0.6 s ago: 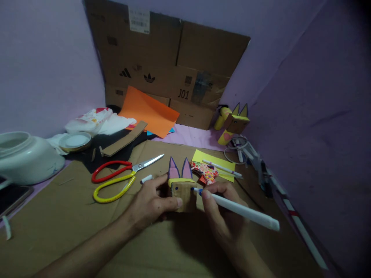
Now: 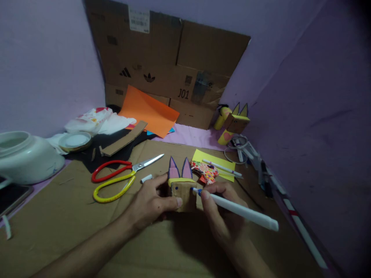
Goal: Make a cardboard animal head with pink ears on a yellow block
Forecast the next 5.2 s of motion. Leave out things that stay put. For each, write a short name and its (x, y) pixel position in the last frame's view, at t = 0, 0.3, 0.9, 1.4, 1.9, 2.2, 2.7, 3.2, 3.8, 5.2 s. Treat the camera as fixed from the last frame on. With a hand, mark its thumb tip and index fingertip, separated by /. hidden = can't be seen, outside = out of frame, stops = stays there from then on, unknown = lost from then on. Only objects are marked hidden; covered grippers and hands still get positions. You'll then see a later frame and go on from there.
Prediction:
right hand: (203, 192)/(202, 197) (204, 191)/(206, 198) (205, 192)/(206, 197) (209, 188)/(211, 195) (205, 189)/(205, 196) (205, 190)/(205, 196) (204, 190)/(205, 198) (208, 190)/(209, 196) (206, 191)/(205, 196) (203, 191)/(203, 197)

